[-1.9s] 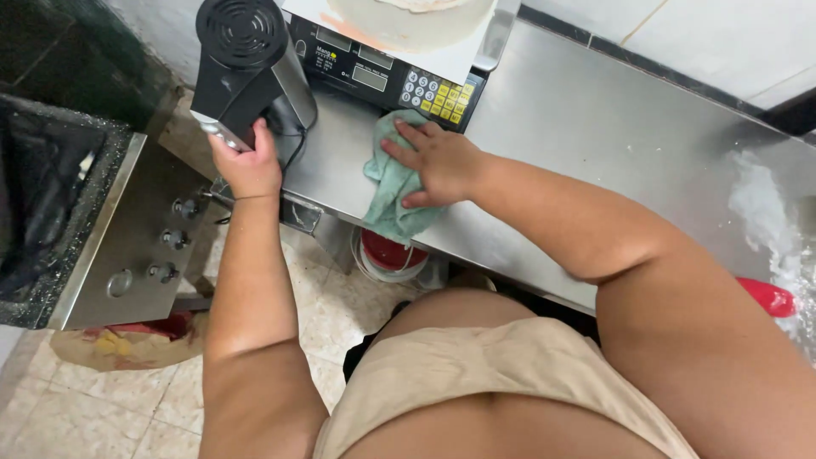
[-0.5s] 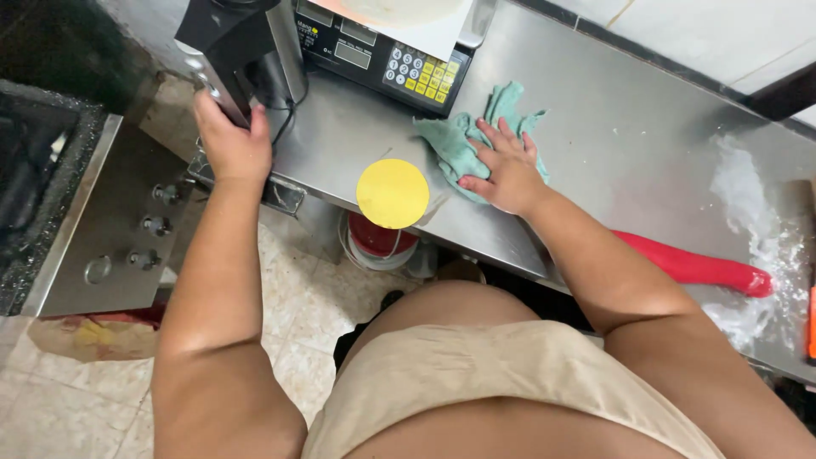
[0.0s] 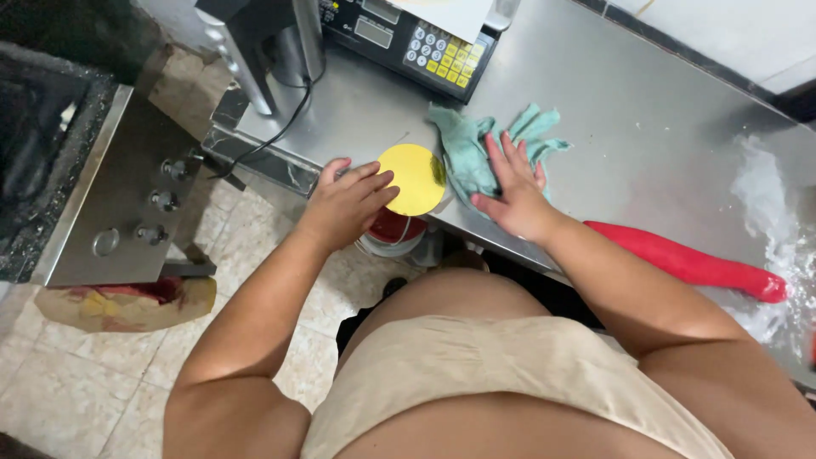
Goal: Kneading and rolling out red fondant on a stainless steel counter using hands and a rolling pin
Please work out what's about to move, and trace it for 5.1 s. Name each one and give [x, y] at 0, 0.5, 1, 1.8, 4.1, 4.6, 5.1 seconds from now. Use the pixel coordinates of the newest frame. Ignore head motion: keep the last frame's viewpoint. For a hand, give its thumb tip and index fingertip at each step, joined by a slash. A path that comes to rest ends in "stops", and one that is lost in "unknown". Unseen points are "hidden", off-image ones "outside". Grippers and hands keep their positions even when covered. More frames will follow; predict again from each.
mint green cloth: [487, 150] [408, 136] [416, 196] [343, 189] [772, 124] [554, 93] [377, 285]
small round yellow and white disc: [411, 180] [223, 231] [222, 331] outside hidden hidden hidden
left hand: [381, 214]/[392, 193] [214, 258]/[205, 256] [211, 354]/[202, 354] outside unknown
right hand: [473, 203]/[486, 146] [380, 203]/[392, 136] [427, 240]/[414, 228] [378, 217]/[348, 212] [732, 103]/[756, 119] [518, 116]/[548, 100] [386, 273]/[397, 266]

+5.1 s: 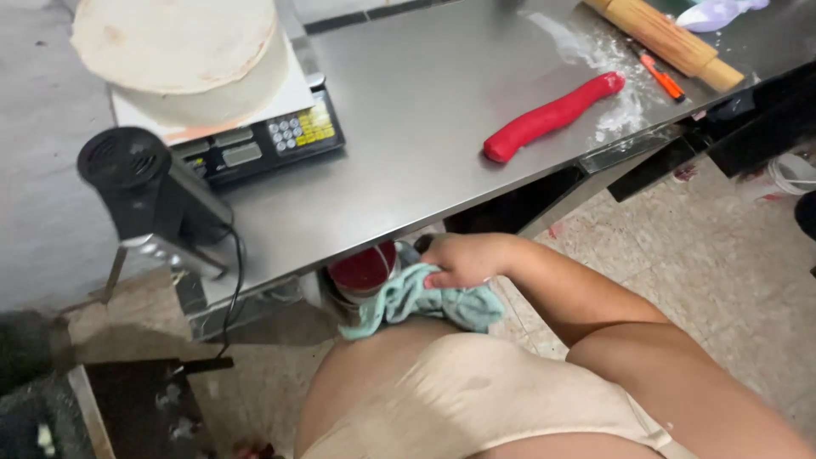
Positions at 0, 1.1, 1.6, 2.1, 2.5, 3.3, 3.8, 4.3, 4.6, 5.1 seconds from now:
mint green cloth: [421, 301] outside hidden hidden hidden hidden hidden hidden hidden hidden
red fondant: [552, 116] [552, 116] [552, 116] [550, 122] [513, 89] [524, 111] [542, 118] [536, 125] [567, 107] [546, 115]
right hand: [420, 287]/[420, 278] [401, 282]/[392, 275] [543, 187]/[538, 183] [566, 131]/[566, 97] [510, 45]/[513, 25] [529, 104]/[531, 74] [631, 82]/[632, 68] [624, 107]/[632, 98] [626, 105]/[637, 95] [630, 102]/[638, 93]

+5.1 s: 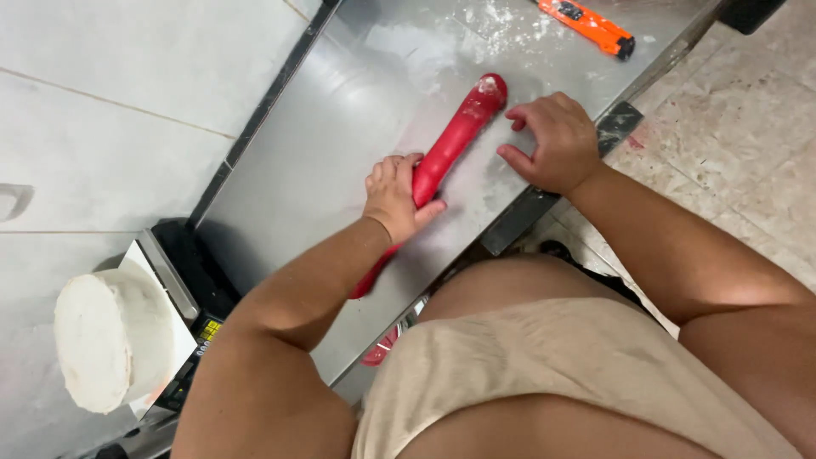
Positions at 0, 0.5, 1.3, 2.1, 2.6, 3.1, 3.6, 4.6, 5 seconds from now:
red fondant: [430, 176] [428, 179] [424, 182] [431, 167] [422, 179] [432, 182] [385, 241] [211, 145] [363, 252]
left hand: [441, 202]/[417, 161] [465, 195]/[444, 137] [505, 177]/[505, 115] [537, 90]/[525, 57] [535, 74]/[502, 75] [539, 94]/[506, 90] [402, 156]/[373, 165] [134, 254]/[108, 265] [311, 329]/[306, 324]
right hand: [497, 148]/[509, 122] [489, 150]/[502, 119] [487, 144]/[509, 116] [484, 143]/[495, 129] [486, 145]/[494, 136] [484, 147]/[496, 137] [460, 185]/[474, 140] [287, 121]/[243, 90] [387, 257]/[358, 227]

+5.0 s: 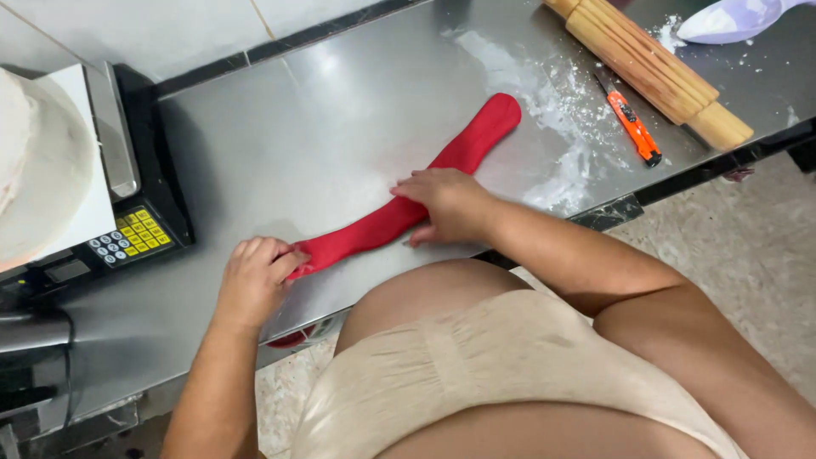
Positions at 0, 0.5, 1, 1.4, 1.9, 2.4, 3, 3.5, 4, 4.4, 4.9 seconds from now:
red fondant: [402, 210] [411, 209] [422, 195] [422, 193] [417, 190] [392, 207] [387, 202] [394, 203] [397, 196] [390, 201] [398, 199]
left hand: [301, 264]/[301, 255] [330, 244]/[322, 233] [411, 222]/[384, 209] [420, 209]/[387, 205] [413, 207]/[390, 195] [363, 227]/[356, 220] [340, 240]/[339, 229] [333, 238]/[328, 228] [313, 262]/[309, 240] [322, 254]/[318, 238] [319, 275]/[316, 254]
right hand: [416, 227]/[403, 186] [470, 175]/[479, 169] [488, 123]/[491, 126] [480, 130]/[481, 130] [435, 200]/[431, 211] [412, 212]/[421, 210] [369, 253]/[372, 254] [354, 250]/[353, 254] [344, 264]/[351, 259] [376, 226]/[381, 228] [404, 234]/[408, 229]

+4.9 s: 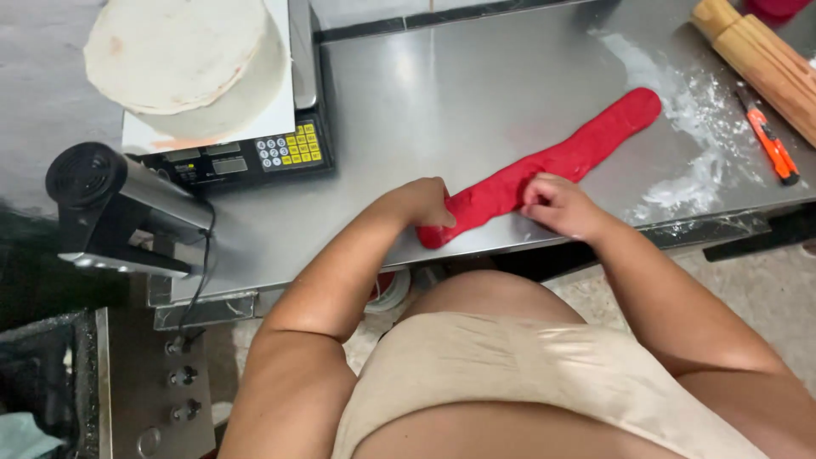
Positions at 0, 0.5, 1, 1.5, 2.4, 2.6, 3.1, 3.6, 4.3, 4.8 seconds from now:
red fondant: [538, 170] [551, 176] [592, 165] [665, 69] [558, 59] [567, 58] [549, 74] [580, 56] [572, 147] [580, 172]
left hand: [450, 224]/[444, 208] [462, 228]/[452, 202] [464, 216]/[471, 187] [425, 113]/[432, 86] [473, 163]/[478, 150] [464, 176]/[479, 157] [500, 189]/[495, 171] [501, 187]/[499, 167] [385, 147]/[395, 164] [514, 214]/[517, 163]
right hand: [528, 208]/[533, 204] [630, 106]/[654, 98] [651, 108]/[678, 84] [747, 5]/outside [603, 173]/[594, 135] [605, 146]/[600, 137] [536, 181]/[527, 158] [607, 151]/[595, 132] [694, 146]/[698, 134] [618, 191]/[641, 143]

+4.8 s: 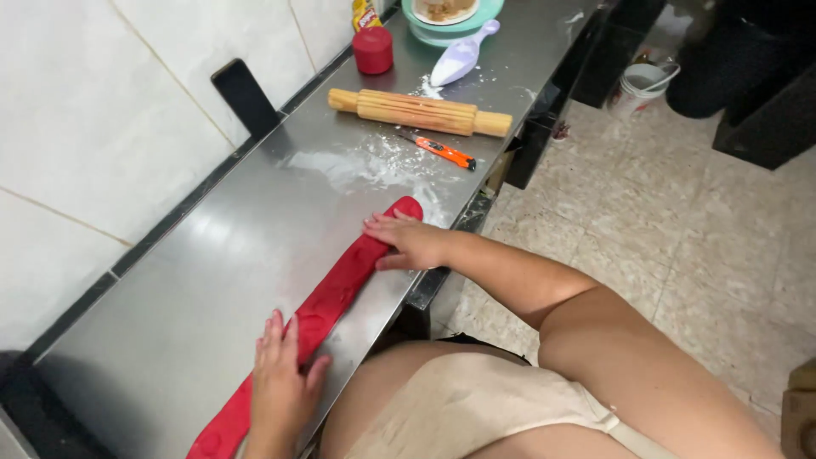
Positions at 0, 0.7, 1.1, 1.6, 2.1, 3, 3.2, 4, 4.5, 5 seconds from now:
red fondant: [319, 312] [320, 315] [316, 314] [320, 292] stops
wooden rolling pin: [418, 112] [415, 111] [418, 108] [385, 192] [390, 248] [383, 244] [369, 237] [393, 253] [289, 355] [275, 336]
left hand: [324, 358]/[290, 320] [341, 343]/[313, 312] [330, 317]/[311, 310] [272, 317]/[255, 303] [364, 292]/[307, 278] [362, 275]/[288, 269] [334, 258]/[266, 253] [381, 294]/[319, 283] [286, 421]/[218, 418] [219, 382]/[137, 386]
right hand: [379, 270]/[364, 225] [467, 137]/[473, 108] [461, 130]/[473, 104] [453, 189]/[431, 150] [440, 227]/[418, 189] [421, 217]/[400, 174] [392, 194]/[382, 162] [437, 228]/[407, 193] [353, 322]/[320, 285] [277, 295]/[259, 262]

